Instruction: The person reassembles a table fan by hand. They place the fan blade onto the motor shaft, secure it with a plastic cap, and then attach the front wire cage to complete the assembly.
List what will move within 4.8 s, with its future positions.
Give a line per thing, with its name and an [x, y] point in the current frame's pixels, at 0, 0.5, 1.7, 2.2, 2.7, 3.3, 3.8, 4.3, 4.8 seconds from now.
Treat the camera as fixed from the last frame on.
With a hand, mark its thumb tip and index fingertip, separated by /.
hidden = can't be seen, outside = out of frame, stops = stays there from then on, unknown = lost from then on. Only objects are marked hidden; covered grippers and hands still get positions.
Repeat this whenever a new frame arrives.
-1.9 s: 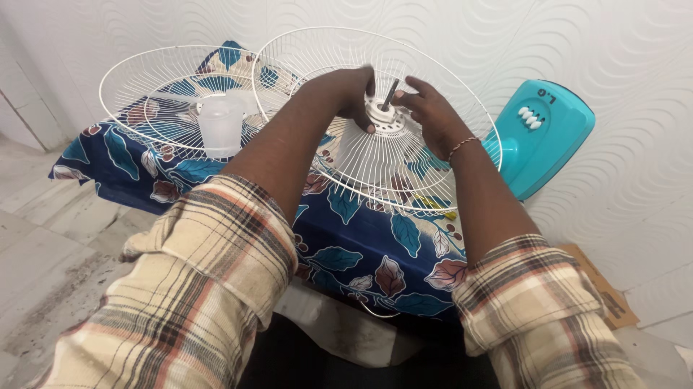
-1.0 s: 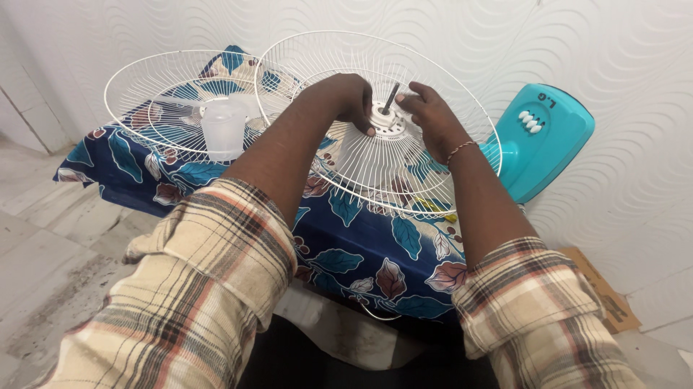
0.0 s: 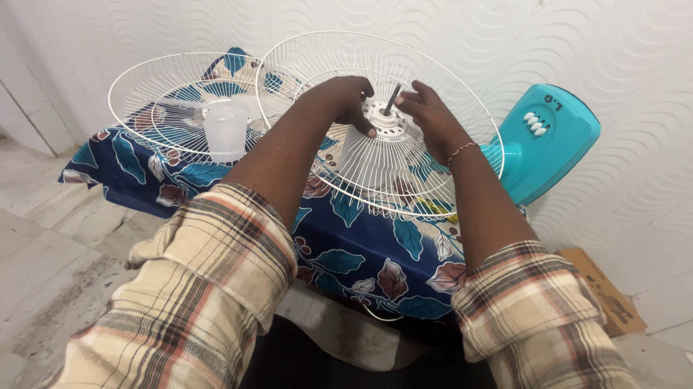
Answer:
left hand: [372, 137]/[368, 94] [369, 115]/[363, 104] [366, 116]/[361, 103] [368, 119]/[360, 103] [364, 110]/[359, 99] [386, 126]/[349, 99] [369, 113]/[362, 99] [368, 110]/[363, 101] [388, 128]/[351, 106]
right hand: [398, 101]/[413, 85] [392, 100]/[391, 90] [392, 104]/[395, 98] [393, 103]/[389, 107] [389, 108]/[395, 94] [392, 109]/[392, 96] [391, 113]/[391, 101] [388, 116]/[389, 91] [391, 121]/[397, 95]

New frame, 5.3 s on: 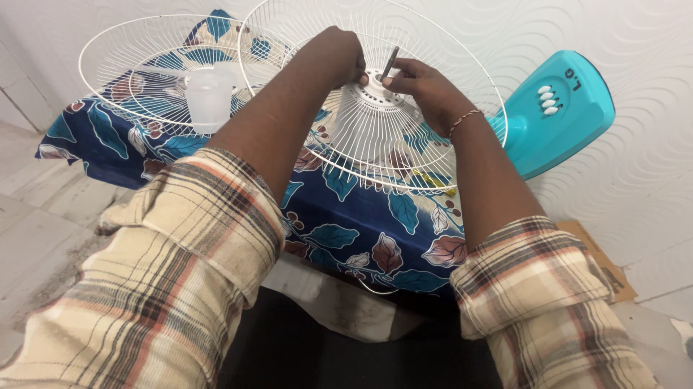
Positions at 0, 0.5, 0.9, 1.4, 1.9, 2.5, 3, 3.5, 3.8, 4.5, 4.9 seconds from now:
left hand: [363, 84]/[359, 72] [384, 88]/[345, 68] [372, 101]/[344, 76] [360, 86]/[351, 75] [360, 79]/[355, 70] [367, 101]/[354, 75] [376, 110]/[352, 75] [376, 107]/[347, 79] [372, 101]/[350, 76] [358, 88]/[354, 77] [359, 87]/[358, 74]
right hand: [386, 83]/[392, 65] [385, 81]/[384, 61] [384, 87]/[382, 69] [388, 102]/[380, 75] [387, 102]/[381, 69] [384, 101]/[378, 75] [380, 103]/[379, 75] [381, 103]/[379, 73] [394, 105]/[387, 73] [395, 105]/[385, 75] [394, 108]/[377, 71]

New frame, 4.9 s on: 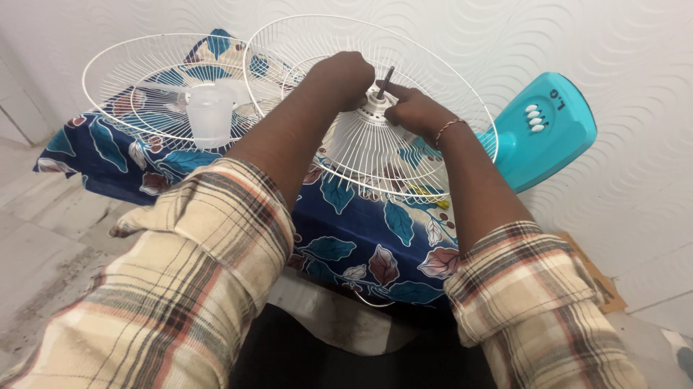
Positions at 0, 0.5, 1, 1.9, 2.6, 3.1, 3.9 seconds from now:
teal table fan with white rear cage: [419, 139] [419, 139] [419, 139] [437, 121] [423, 123] stops
white plastic lock nut: [378, 100] [378, 100] [382, 99] [377, 92] [371, 92] [368, 91] [367, 87]
left hand: [359, 102]/[358, 90] [358, 99]/[355, 84] [393, 125]/[358, 92] [381, 107]/[354, 94] [380, 109]/[353, 100] [374, 110]/[347, 104] [370, 105]/[340, 88]
right hand: [392, 122]/[376, 87] [396, 121]/[386, 96] [411, 122]/[387, 93] [500, 82]/[493, 72] [437, 125]/[423, 120] [437, 122]/[425, 120] [432, 117]/[426, 116]

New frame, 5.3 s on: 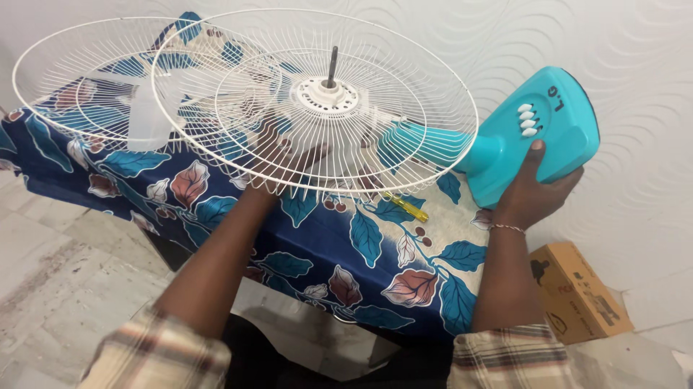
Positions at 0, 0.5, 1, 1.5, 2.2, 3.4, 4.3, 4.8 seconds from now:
teal table fan with white rear cage: [384, 130] [384, 128] [384, 133] [379, 136] [387, 140] [387, 137] [375, 152] [375, 152]
translucent plastic fan blade: [157, 95] [157, 95] [157, 95] [157, 95] [151, 97] [71, 46] [317, 61] [363, 65]
left hand: [312, 157]/[314, 140] [329, 134]/[332, 116] [333, 137]/[335, 119] [327, 152]/[328, 132] [206, 168]/[188, 133] outside [209, 91]/[238, 73] [279, 111]/[300, 91]
right hand: [539, 145]/[567, 149] [529, 141]/[564, 146] [528, 147]/[566, 155] [530, 154]/[577, 151] [442, 152]/[461, 139] [472, 151]/[504, 127] [445, 112]/[476, 63] [390, 111]/[415, 61]

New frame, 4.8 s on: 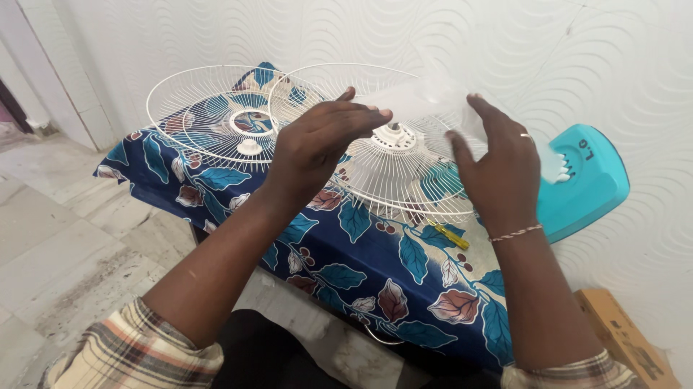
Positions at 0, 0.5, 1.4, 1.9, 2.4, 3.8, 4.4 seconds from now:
translucent plastic fan blade: [439, 99] [450, 106] [515, 97] [451, 73] [442, 61] [386, 98] [406, 88]
left hand: [367, 131]/[388, 116] [371, 103]/[363, 62] [399, 141]/[406, 107] [376, 151]/[390, 130] [381, 150]/[392, 105] [380, 151]/[384, 132] [383, 151]/[391, 119]
right hand: [447, 139]/[473, 100] [474, 122]/[476, 104] [555, 104]/[561, 90] [474, 75]/[479, 64] [443, 69]/[439, 66] [406, 116]/[398, 95] [419, 93]/[421, 86]

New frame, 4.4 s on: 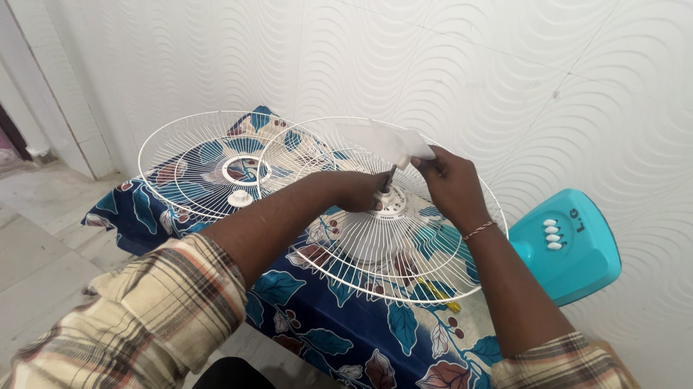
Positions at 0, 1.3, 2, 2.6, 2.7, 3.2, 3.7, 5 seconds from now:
translucent plastic fan blade: [402, 153] [392, 150] [392, 160] [391, 161] [391, 162] [385, 172] [385, 174] [380, 176]
left hand: [379, 209]/[388, 175] [374, 221]/[377, 194] [403, 167]/[407, 189] [359, 156]/[357, 169] [360, 158]/[353, 168] [357, 172]/[354, 171] [355, 179]/[351, 178] [350, 161]/[328, 170]
right hand: [415, 160]/[417, 151] [397, 159]/[402, 153] [389, 148]/[395, 149] [433, 167]/[406, 153] [433, 170]/[408, 155] [424, 179]/[404, 166] [416, 179]/[398, 164] [401, 171]/[407, 167]

